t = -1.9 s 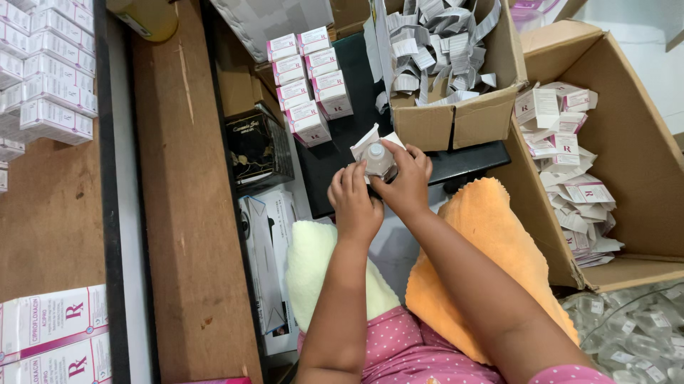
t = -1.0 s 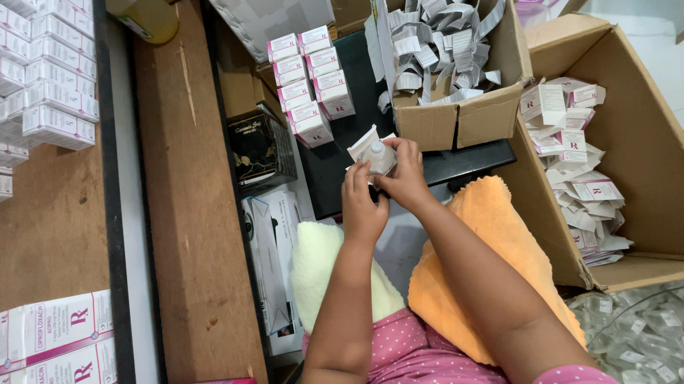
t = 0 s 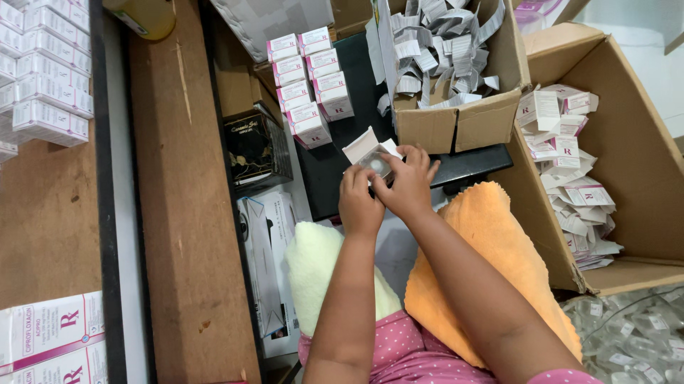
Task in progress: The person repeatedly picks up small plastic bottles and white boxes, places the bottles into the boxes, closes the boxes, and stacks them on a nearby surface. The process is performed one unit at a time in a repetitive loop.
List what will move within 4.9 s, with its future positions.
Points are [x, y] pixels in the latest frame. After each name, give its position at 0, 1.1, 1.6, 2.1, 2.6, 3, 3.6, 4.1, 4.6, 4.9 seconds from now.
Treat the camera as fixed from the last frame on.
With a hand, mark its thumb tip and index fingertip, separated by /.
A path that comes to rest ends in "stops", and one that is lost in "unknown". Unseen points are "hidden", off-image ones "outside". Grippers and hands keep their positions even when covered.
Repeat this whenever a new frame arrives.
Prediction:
white and pink Rx box: [371, 161] [371, 162] [372, 156] [371, 157] [373, 161] [374, 161] [371, 152] [354, 120] [340, 112] [348, 118]
left hand: [380, 179]/[372, 174] [378, 183]/[371, 183] [377, 178]/[358, 161] [375, 181]/[366, 166] [374, 176]/[360, 168] [374, 177]/[365, 163] [365, 172]/[361, 159] [360, 160]/[332, 151] [360, 160]/[335, 153] [366, 160]/[341, 151]
right hand: [376, 179]/[383, 160] [398, 160]/[395, 147] [390, 166]/[390, 147] [381, 162]/[386, 131] [385, 166]/[384, 153] [386, 169]/[384, 160] [376, 172]/[382, 156] [360, 134]/[361, 118] [344, 131]/[346, 106] [382, 167]/[378, 151]

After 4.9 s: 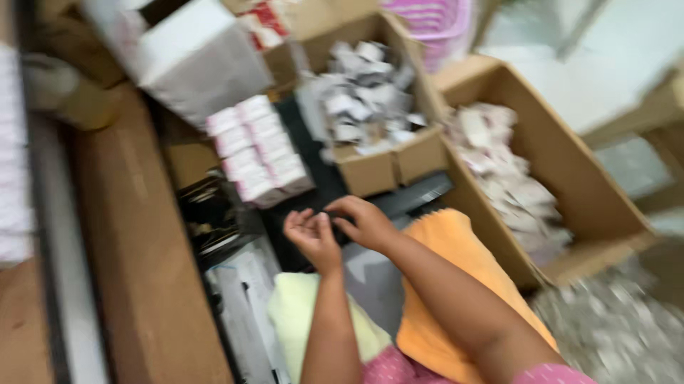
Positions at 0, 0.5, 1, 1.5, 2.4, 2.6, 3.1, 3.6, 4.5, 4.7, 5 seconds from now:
small clear plastic bottle: hidden hidden hidden hidden hidden [563, 304] [609, 286] [558, 240] [565, 220] [446, 206] [293, 230]
white and pink Rx box: hidden hidden hidden hidden hidden hidden hidden hidden [641, 159] [609, 98] [404, 115]
left hand: [321, 217]/[295, 213] [414, 202]/[389, 186] [549, 268]/[546, 251] [553, 277]/[544, 266] [561, 282]/[552, 270] [557, 280]/[552, 268] [613, 293]/[623, 251] [580, 250]/[555, 224] [600, 224]/[557, 198] [478, 206]/[439, 188] [315, 225]/[278, 214]
right hand: [336, 222]/[329, 208] [434, 216]/[429, 203] [589, 319]/[585, 309] [539, 310]/[554, 299] [545, 315]/[555, 302] [550, 306]/[561, 305] [594, 289]/[606, 285] [533, 197]/[532, 192] [620, 204]/[637, 188] [606, 157]/[626, 147] [426, 160]/[455, 143]

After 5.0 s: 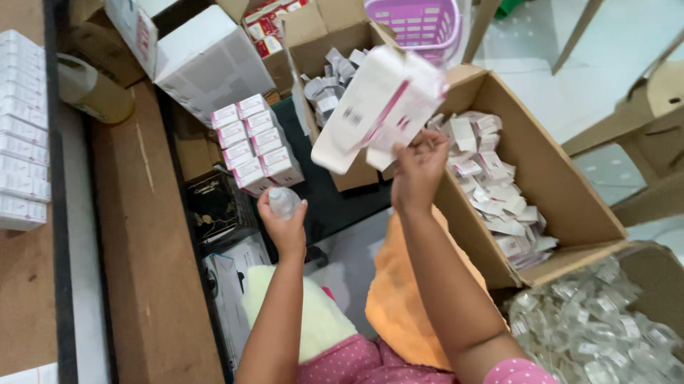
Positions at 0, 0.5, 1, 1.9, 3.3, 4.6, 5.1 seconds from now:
small clear plastic bottle: [283, 203] [302, 209] [299, 210] [291, 211] stops
white and pink Rx box: [383, 109] [345, 168] [322, 194] [336, 217] [335, 217] [325, 218] [321, 220]
left hand: [304, 202]/[273, 189] [318, 205]/[291, 204] [335, 226]/[284, 203] [334, 245]/[306, 201] [333, 238]/[306, 207] [323, 232]/[301, 203] [321, 231]/[304, 205]
right hand: [400, 149]/[426, 136] [364, 184]/[371, 165] [352, 208]/[350, 191] [358, 228]/[350, 201] [354, 225]/[351, 204] [346, 228]/[343, 222] [346, 230]/[343, 225]

